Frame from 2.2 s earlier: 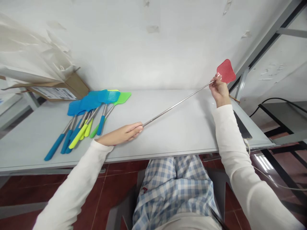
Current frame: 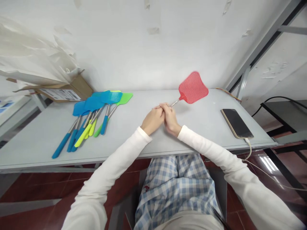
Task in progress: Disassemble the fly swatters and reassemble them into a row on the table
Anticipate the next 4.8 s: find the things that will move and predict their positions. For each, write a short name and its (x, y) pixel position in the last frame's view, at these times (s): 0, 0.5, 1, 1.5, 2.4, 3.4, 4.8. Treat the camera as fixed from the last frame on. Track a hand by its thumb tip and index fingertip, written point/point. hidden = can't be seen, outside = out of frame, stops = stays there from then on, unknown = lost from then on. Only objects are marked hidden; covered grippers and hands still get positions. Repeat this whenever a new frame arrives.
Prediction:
red fly swatter head: (193, 88) (186, 90) (186, 91) (183, 91) (212, 70) (218, 68) hidden
telescopic metal rod: (174, 103) (167, 108) (169, 108) (169, 109) (168, 108) (176, 104) hidden
left hand: (166, 110)/(166, 115) (164, 113)/(162, 121) (167, 112)/(166, 115) (165, 113)/(164, 119) (136, 135)/(129, 144) (146, 130)/(140, 139) unknown
right hand: (161, 99)/(160, 107) (178, 93)/(168, 97) (174, 97)/(165, 100) (171, 96)/(170, 105) (204, 70)/(202, 77) (217, 69)/(207, 71) (164, 116)/(162, 121)

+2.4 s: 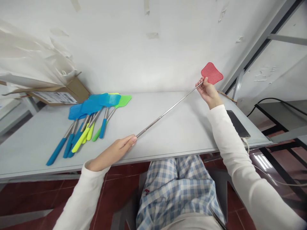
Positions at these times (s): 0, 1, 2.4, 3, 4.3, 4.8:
red fly swatter head: (212, 73) (217, 72) hidden (108, 101) hidden (101, 69)
telescopic metal rod: (169, 110) (176, 106) hidden (100, 116) hidden hidden
left hand: (138, 138)/(130, 147) (147, 132)/(142, 141) unknown
right hand: (202, 73)/(201, 79) (215, 72)/(205, 73) (165, 118)/(162, 123) (170, 112)/(167, 116) (177, 109)/(175, 108) (177, 109)/(174, 108)

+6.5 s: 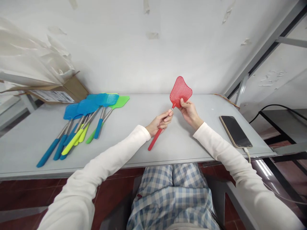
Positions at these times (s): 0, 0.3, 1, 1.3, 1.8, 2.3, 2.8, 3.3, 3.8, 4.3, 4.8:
red fly swatter head: (180, 91) (178, 87) (174, 101) (177, 108) (181, 112) (185, 115) (183, 110) (180, 109) (182, 108) (182, 105) (182, 108)
telescopic metal rod: (166, 118) (166, 115) (160, 122) (161, 117) (159, 118) (161, 119) (158, 116) (157, 116) stops
red handle grip: (154, 140) (154, 138) (146, 139) (142, 134) (136, 125) (138, 124) (138, 122) (136, 121) (135, 120) (135, 121) (132, 120)
left hand: (172, 109)/(169, 115) (170, 109)/(166, 114) (173, 110)/(167, 111) (169, 116)/(168, 118) (168, 117)/(165, 122) (169, 118)/(169, 122) (166, 115)/(166, 120) (163, 114)/(163, 119) (164, 114)/(166, 117) (163, 111)/(164, 116) (161, 112)/(164, 114)
right hand: (180, 98)/(181, 101) (177, 92)/(178, 96) (173, 105)/(174, 106) (185, 109)/(184, 101) (191, 105)/(192, 110) (186, 113)/(186, 115) (188, 104)/(187, 97) (191, 105)/(195, 113) (184, 111)/(182, 109) (192, 98)/(189, 102) (185, 104)/(187, 107)

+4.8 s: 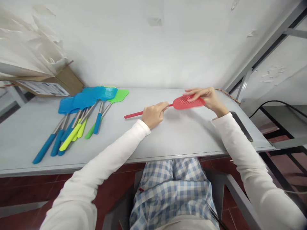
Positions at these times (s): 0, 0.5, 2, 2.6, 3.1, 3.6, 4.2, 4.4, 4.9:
red fly swatter head: (188, 102) (186, 106) (194, 100) (194, 96) (197, 100) (218, 98) (197, 99) (195, 97) (197, 97)
telescopic metal rod: (158, 109) (158, 111) (162, 114) (165, 115) (168, 117) (171, 122) (152, 94) (153, 91) (168, 101)
red handle grip: (134, 115) (131, 116) hidden hidden (123, 135) (126, 134) (152, 127) (154, 125) (158, 127)
left hand: (163, 107)/(166, 109) (163, 111)/(167, 111) (162, 115)/(155, 123) (166, 116)/(155, 125) (171, 117)/(170, 118) (170, 124)/(167, 127) (151, 67)/(154, 86) (152, 69)/(159, 84) (177, 99)/(176, 106)
right hand: (189, 98)/(191, 101) (184, 104)/(182, 103) (200, 99)/(196, 101) (201, 91)/(200, 95) (196, 104)/(193, 100) (226, 96)/(226, 92) (193, 99)/(193, 93) (193, 97)/(191, 89) (179, 54)/(178, 72)

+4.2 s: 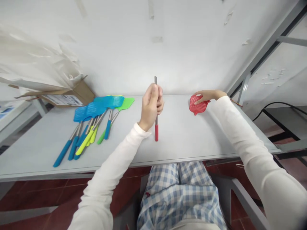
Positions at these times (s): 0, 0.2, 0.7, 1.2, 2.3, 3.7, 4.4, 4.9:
telescopic metal rod: (156, 102) (157, 99) (171, 108) (181, 108) (179, 110) (140, 113) (129, 122) (129, 122)
red handle grip: (157, 132) (157, 131) (162, 132) (173, 119) (155, 132) (209, 114) (211, 117) (213, 120)
blue fly swatter head: (115, 102) (115, 102) (115, 102) (115, 102) (115, 102) (115, 102) (114, 101) (169, 89)
metal rod with blue grip: (109, 125) (109, 125) (109, 125) (109, 125) (109, 125) (109, 125) (138, 117) (160, 112)
left hand: (155, 81)/(158, 96) (157, 82)/(162, 94) (178, 106)/(178, 112) (176, 118)/(175, 125) (159, 128)/(159, 126) (138, 120)/(141, 115) (113, 113)/(111, 113) (161, 109)/(164, 104)
right hand: (194, 104)/(194, 98) (194, 102)/(192, 94) (179, 69)/(179, 83) (188, 93)/(189, 98) (177, 98)/(179, 97) (207, 114)/(206, 111) (203, 112)/(201, 110) (177, 101)/(171, 104)

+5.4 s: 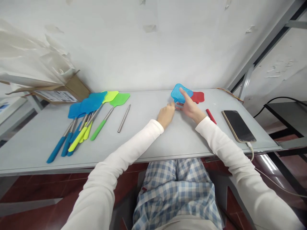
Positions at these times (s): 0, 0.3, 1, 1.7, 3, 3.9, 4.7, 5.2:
blue fly swatter head: (180, 93) (187, 90) (184, 92) (181, 91) (178, 88) (182, 86) (192, 91) (193, 96)
metal rod with blue grip: (170, 109) (172, 108) (170, 107) (168, 124) (174, 128) (174, 130) (161, 126) (165, 124)
left hand: (174, 106)/(174, 106) (177, 103)/(178, 107) (176, 103)/(176, 107) (178, 103)/(176, 108) (179, 104)/(178, 110) (183, 102)/(179, 110) (163, 104)/(162, 112) (163, 95)/(160, 111)

